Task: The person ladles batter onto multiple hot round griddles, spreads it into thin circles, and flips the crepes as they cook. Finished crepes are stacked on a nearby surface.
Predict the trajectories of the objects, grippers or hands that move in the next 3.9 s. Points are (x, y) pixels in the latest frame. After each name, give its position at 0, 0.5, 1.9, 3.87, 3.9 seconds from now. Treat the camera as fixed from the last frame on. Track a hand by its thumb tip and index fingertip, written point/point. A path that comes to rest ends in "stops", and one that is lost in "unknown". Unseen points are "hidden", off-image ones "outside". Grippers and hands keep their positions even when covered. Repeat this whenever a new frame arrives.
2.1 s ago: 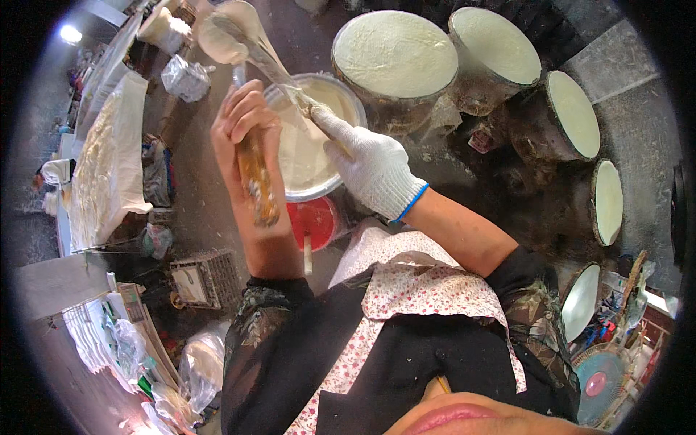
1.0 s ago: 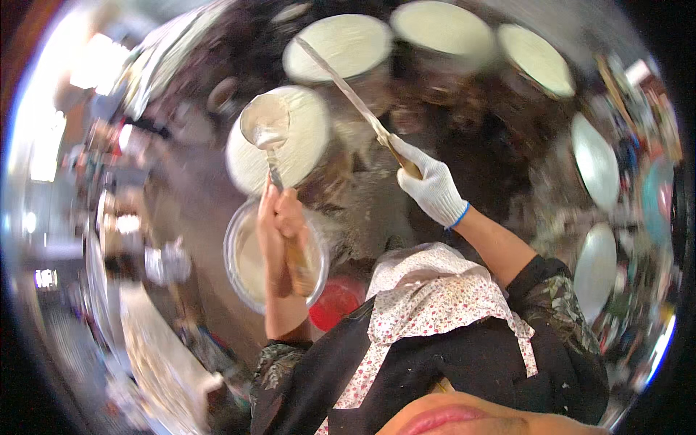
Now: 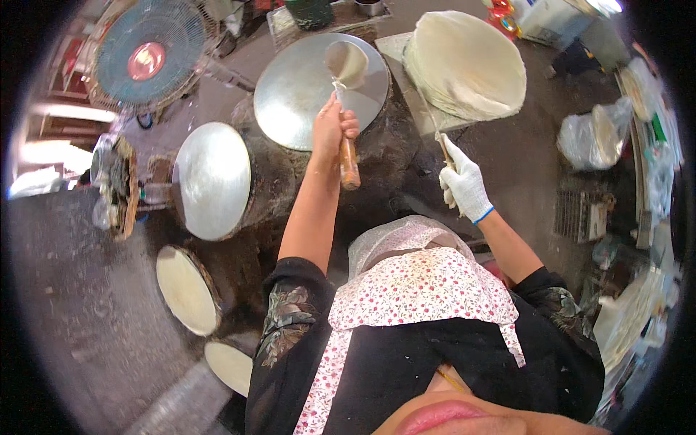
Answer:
metal ladle with wooden handle: (340, 100) (337, 82) (267, 149) (296, 185) (296, 186)
long narrow spatula with wooden handle: (434, 123) (394, 126) (349, 78) (319, 86) (315, 89)
left hand: (334, 101)/(336, 92) (330, 101)/(338, 81) (267, 175)/(277, 171) (305, 204)/(315, 199) (306, 205)/(316, 200)
right hand: (445, 174)/(442, 138) (390, 174)/(404, 153) (361, 118)/(371, 98) (361, 97)/(347, 84) (358, 101)/(344, 89)

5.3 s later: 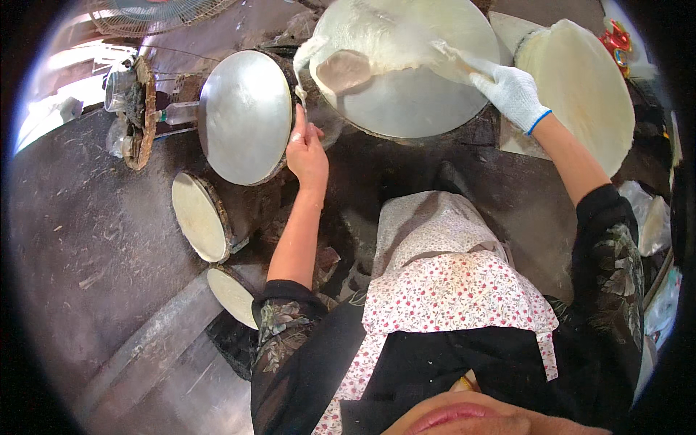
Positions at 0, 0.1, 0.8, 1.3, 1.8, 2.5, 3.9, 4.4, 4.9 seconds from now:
metal ladle with wooden handle: (301, 98) (306, 108) (201, 167) (258, 169) (281, 174) (331, 183) (405, 180) (431, 109) (448, 127)
long narrow spatula with wooden handle: (440, 48) (422, 69) (368, 102) (440, 110) (448, 114) (487, 134) (521, 137) (504, 100) (508, 120)
left hand: (310, 127)/(298, 107) (314, 140)/(304, 119) (226, 190)/(211, 158) (273, 197)/(267, 169) (287, 202)/(285, 174) (332, 213)/(332, 181) (405, 215)/(405, 179) (430, 137)/(434, 107) (450, 129)/(458, 128)
right hand: (471, 87)/(457, 67) (463, 93)/(449, 74) (379, 146)/(378, 107) (417, 139)/(437, 115) (428, 145)/(446, 120) (472, 167)/(479, 145) (502, 172)/(513, 155) (509, 133)/(510, 115) (509, 157)/(515, 142)

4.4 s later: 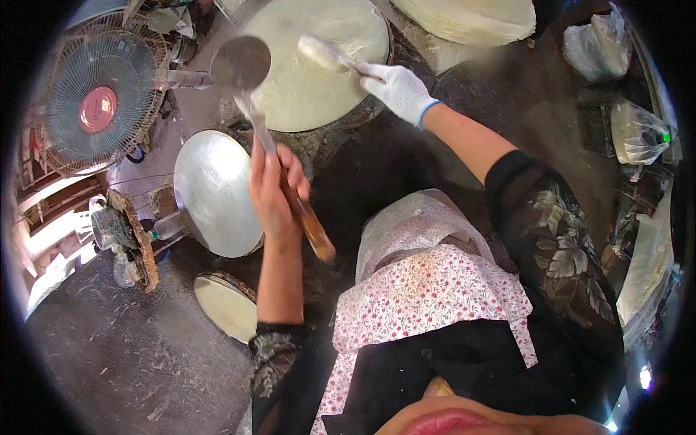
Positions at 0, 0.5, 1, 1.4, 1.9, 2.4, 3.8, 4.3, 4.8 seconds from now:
metal ladle with wooden handle: (262, 133) (301, 128) (269, 162) (230, 230) (215, 225) (227, 168) (227, 281) (230, 290) (240, 285)
long narrow spatula with wooden handle: (346, 62) (371, 72) (375, 85) (362, 78) (353, 105) (290, 156) (213, 179) (226, 155) (209, 190)
left hand: (273, 153)/(269, 127) (303, 129)/(310, 122) (262, 175)/(274, 153) (229, 245)/(235, 221) (213, 228)/(219, 230) (238, 183)/(229, 169) (251, 299)/(235, 287) (253, 306)/(238, 295) (265, 301)/(250, 290)
right hand: (372, 81)/(366, 67) (397, 100)/(394, 82) (407, 126)/(400, 106) (395, 116)/(390, 94) (368, 148)/(368, 120) (325, 199)/(322, 170) (246, 191)/(241, 173) (242, 180)/(241, 162) (234, 187)/(229, 175)

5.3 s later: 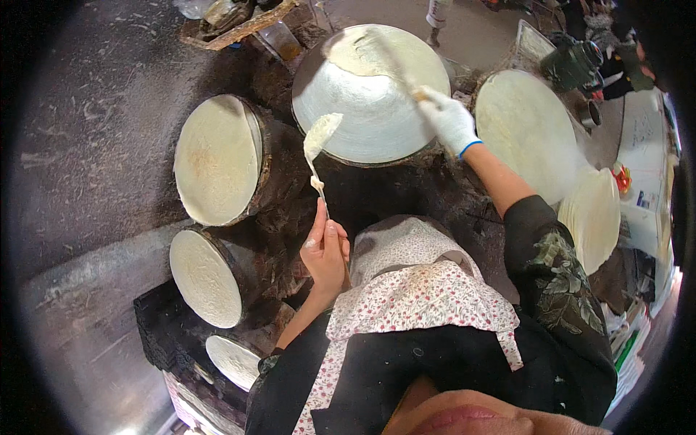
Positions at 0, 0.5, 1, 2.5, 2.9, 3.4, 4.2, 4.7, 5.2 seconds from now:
metal ladle with wooden handle: (318, 185) (326, 189) (331, 194) (283, 148) (304, 159) (276, 187) (208, 229) (243, 232) (278, 239)
long narrow spatula with wooden handle: (402, 76) (372, 77) (362, 104) (354, 119) (378, 104) (403, 122) (321, 125) (305, 144) (389, 142)
left hand: (332, 223)/(321, 198) (345, 227)/(330, 203) (352, 230)/(338, 208) (302, 174)/(290, 157) (319, 185)/(307, 167) (291, 223)/(277, 198) (223, 260)/(212, 235) (248, 267)/(244, 242) (288, 275)/(278, 248)
right hand: (415, 98)/(413, 88) (405, 106)/(399, 96) (398, 109)/(389, 100) (401, 121)/(394, 113) (421, 123)/(414, 110) (442, 175)/(439, 145) (318, 182)/(324, 152) (324, 188)/(325, 158) (391, 191)/(392, 167)

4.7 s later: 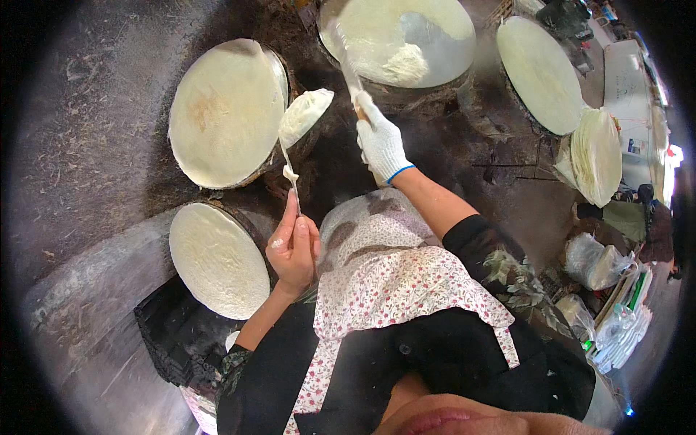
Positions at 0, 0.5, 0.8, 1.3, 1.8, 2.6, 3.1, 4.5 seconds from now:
metal ladle with wooden handle: (290, 176) (340, 177) (360, 180) (389, 192) (389, 186) (384, 166) (358, 180) (374, 57)
long narrow spatula with wooden handle: (350, 78) (434, 78) (447, 69) (425, 69) (448, 73) (427, 57) (472, 49) (430, 73)
left hand: (301, 220)/(291, 190) (356, 220)/(340, 189) (383, 222)/(363, 193) (416, 231)/(392, 206) (417, 225)/(394, 198) (405, 211)/(387, 181) (383, 221)/(362, 192) (376, 66)/(377, 54)
right hand: (373, 124)/(372, 92) (439, 125)/(437, 103) (452, 112)/(446, 92) (449, 102)/(437, 83) (464, 104)/(456, 87) (452, 92)/(449, 77) (469, 82)/(471, 65) (463, 115)/(460, 99)

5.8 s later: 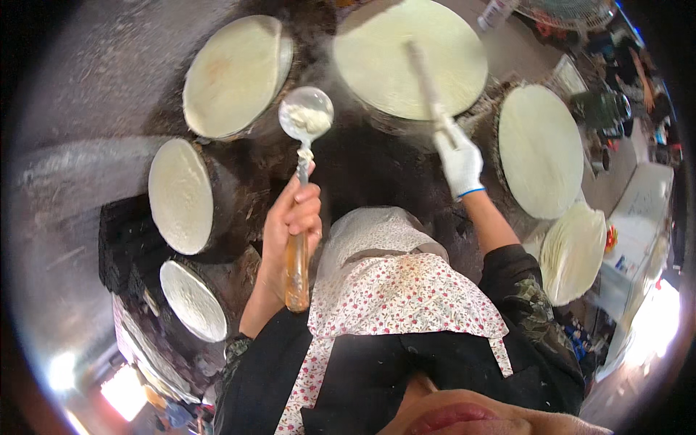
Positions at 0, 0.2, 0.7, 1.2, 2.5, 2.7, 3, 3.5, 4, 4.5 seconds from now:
metal ladle with wooden handle: (303, 169) (284, 199) (213, 218) (210, 225) (224, 85) (213, 88) (165, 121) (195, 197) (188, 234) (177, 219)
long narrow spatula with wooden handle: (427, 91) (384, 94) (305, 84) (257, 52) (257, 68) (252, 63) (255, 68) (249, 72) (246, 101) (236, 58)
left hand: (295, 178)/(312, 160) (274, 212)/(290, 193) (211, 227)/(216, 209) (208, 239)/(213, 216) (232, 83)/(226, 85) (218, 86)/(216, 87) (168, 133)/(165, 131) (194, 212)/(195, 192) (188, 248)/(188, 233) (178, 237)/(179, 219)
right hand: (431, 138)/(436, 120) (418, 130)/(417, 115) (339, 136)/(332, 100) (290, 76)/(268, 65) (292, 75)/(286, 70) (285, 72)/(282, 67) (285, 79)/(283, 76) (277, 91)/(276, 84) (272, 111)/(273, 103) (262, 68)/(270, 56)

